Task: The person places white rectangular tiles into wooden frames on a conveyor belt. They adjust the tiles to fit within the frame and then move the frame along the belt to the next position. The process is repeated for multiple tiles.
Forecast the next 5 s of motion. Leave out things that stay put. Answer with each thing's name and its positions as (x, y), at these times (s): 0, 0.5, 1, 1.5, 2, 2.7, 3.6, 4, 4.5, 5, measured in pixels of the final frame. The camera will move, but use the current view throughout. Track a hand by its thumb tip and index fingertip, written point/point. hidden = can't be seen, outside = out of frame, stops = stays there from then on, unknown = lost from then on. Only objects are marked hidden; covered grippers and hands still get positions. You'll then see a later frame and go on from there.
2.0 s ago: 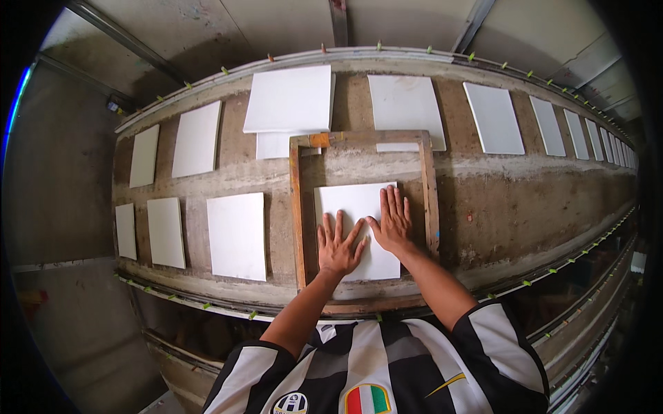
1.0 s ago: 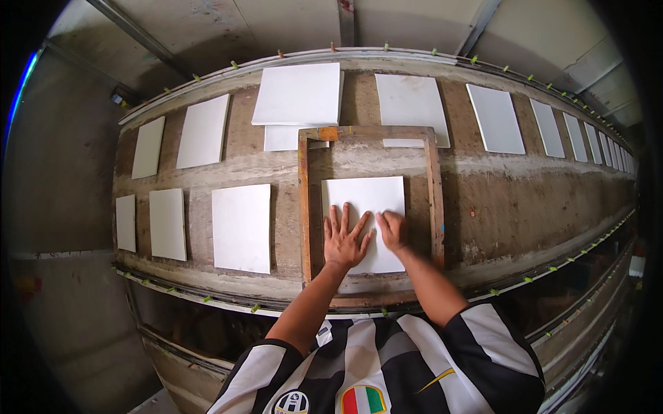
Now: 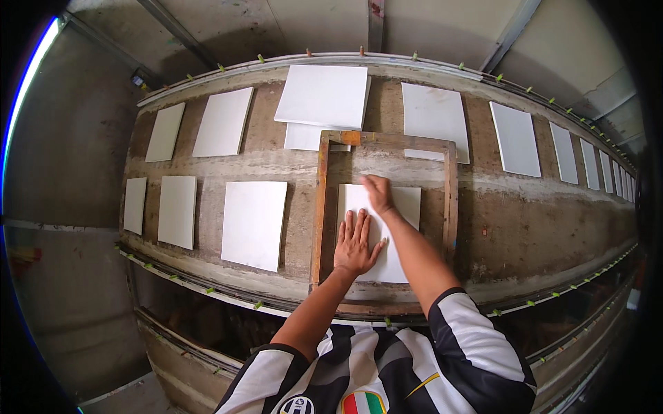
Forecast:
wooden frame: (385, 223) (385, 223) (386, 226) (386, 224) (425, 202) (485, 208) (481, 221) (483, 222) stops
left hand: (381, 242)/(365, 216) (375, 240)/(367, 218) (329, 236)/(309, 221) (320, 232)/(303, 219) (352, 217)/(336, 207) (437, 227)/(419, 216) (434, 243)/(416, 232) (437, 244)/(419, 233) stops
right hand: (363, 177)/(368, 189) (395, 217)/(400, 224) (436, 250)/(455, 235) (440, 250)/(457, 234) (477, 233)/(492, 217) (515, 231)/(526, 217) (510, 240)/(520, 227) (511, 241)/(521, 226) (516, 245)/(525, 230) (517, 246)/(527, 232)

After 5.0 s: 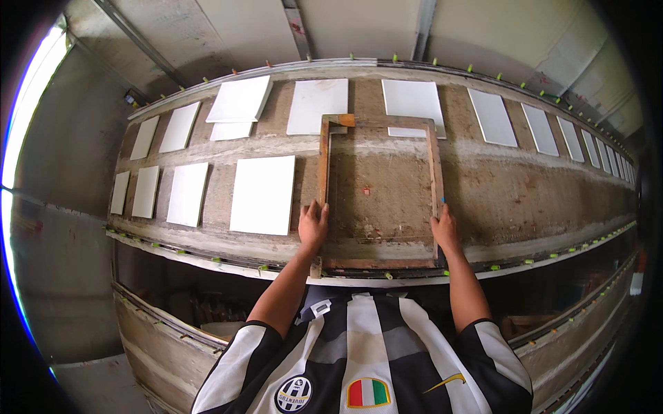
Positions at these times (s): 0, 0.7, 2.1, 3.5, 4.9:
white rectangular tile: (239, 99) (239, 99) (258, 187) (378, 186) (373, 194)
left hand: (327, 206)/(313, 199) (261, 159)/(260, 159) (233, 207)/(222, 208) (341, 200)/(342, 199) (338, 208)/(333, 201)
right hand: (433, 216)/(448, 202) (268, 147)/(278, 144) (282, 174)/(293, 162) (399, 186)/(415, 173) (391, 195)/(408, 181)

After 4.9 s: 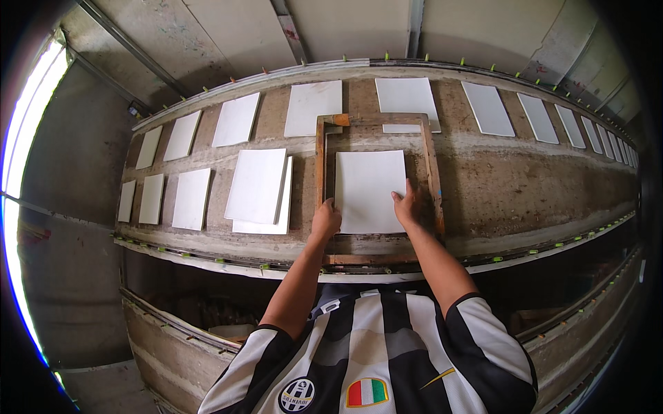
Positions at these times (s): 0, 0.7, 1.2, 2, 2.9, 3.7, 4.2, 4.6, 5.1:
left hand: (337, 207)/(332, 200) (337, 209)/(331, 202) (365, 196)/(354, 178) (374, 202)/(359, 181) (374, 203)/(358, 181) (372, 204)/(358, 179) (365, 200)/(353, 181) (327, 210)/(311, 203) (327, 209)/(313, 199)
right hand: (390, 193)/(407, 178) (390, 195)/(407, 180) (380, 186)/(393, 165) (378, 178)/(394, 158) (377, 191)/(394, 168) (373, 202)/(386, 178) (407, 191)/(421, 176) (430, 217)/(447, 199) (437, 216)/(451, 196)

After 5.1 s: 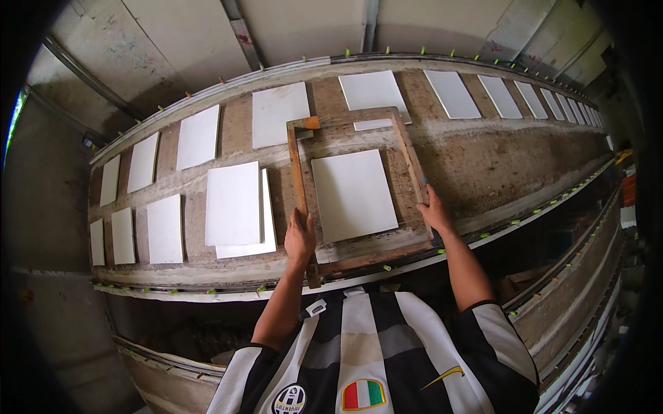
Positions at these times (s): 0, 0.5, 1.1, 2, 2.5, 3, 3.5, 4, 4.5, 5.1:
wooden frame: (359, 188) (382, 182) (430, 153) (441, 168) (444, 171) (445, 170) (448, 171) stops
left hand: (311, 217)/(294, 208) (332, 201)/(314, 193) (393, 179)/(376, 171) (404, 195)/(386, 188) (406, 198)/(388, 190) (405, 195)/(388, 188) (408, 198)/(390, 190) (378, 195)/(360, 191) (251, 240)/(242, 243) (212, 235)/(204, 239)
right hand: (419, 204)/(429, 183) (442, 192)/(451, 171) (474, 170)/(478, 154) (480, 186)/(485, 169) (479, 188)/(485, 170) (482, 185)/(487, 168) (483, 186)/(490, 170) (423, 183)/(426, 161) (284, 226)/(282, 220) (264, 222)/(267, 220)

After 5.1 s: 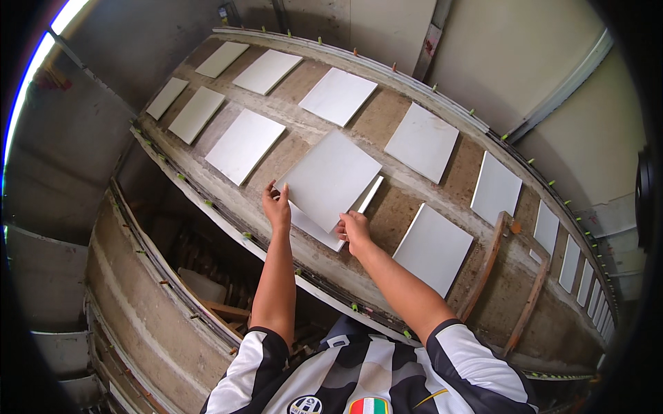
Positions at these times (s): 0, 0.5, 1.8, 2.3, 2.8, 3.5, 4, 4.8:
white rectangular tile: (328, 180) (376, 185) (491, 288) (488, 291) (489, 292) stops
left hand: (287, 185)/(276, 181) (322, 188)/(315, 175) (464, 286)/(454, 262) (463, 289)/(456, 263) (462, 289)/(456, 262) (463, 290)/(460, 263) (475, 292)/(477, 270) (490, 293)/(495, 272)
right hand: (341, 213)/(342, 213) (403, 209)/(430, 188) (491, 293)/(498, 291) (489, 295)/(494, 293) (490, 296)/(498, 294) (490, 298)/(501, 295) (496, 296)/(498, 298) (496, 297)/(499, 301)

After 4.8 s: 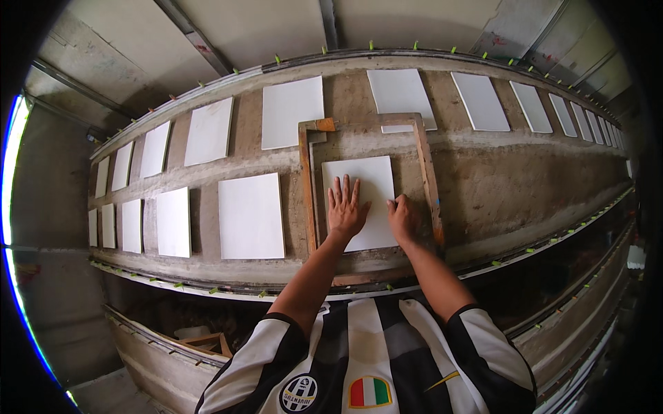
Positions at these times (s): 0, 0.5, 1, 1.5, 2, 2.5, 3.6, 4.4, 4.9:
wooden frame: (371, 197) (371, 197) (371, 197) (371, 197) (371, 197) (371, 197) (369, 196) (452, 169) (453, 181)
left hand: (368, 202)/(355, 179) (370, 207)/(356, 185) (370, 207)/(356, 185) (370, 207)/(356, 184) (367, 206)/(353, 183) (366, 205)/(353, 182) (311, 217)/(295, 210) (401, 191)/(385, 185) (406, 206)/(390, 199)
right hand: (388, 200)/(397, 201) (366, 187)/(378, 163) (364, 181)/(379, 157) (371, 152)/(375, 161) (375, 205)/(382, 217) (375, 206)/(383, 211) (432, 221)/(444, 208) (496, 192)/(501, 183) (493, 202)/(500, 191)

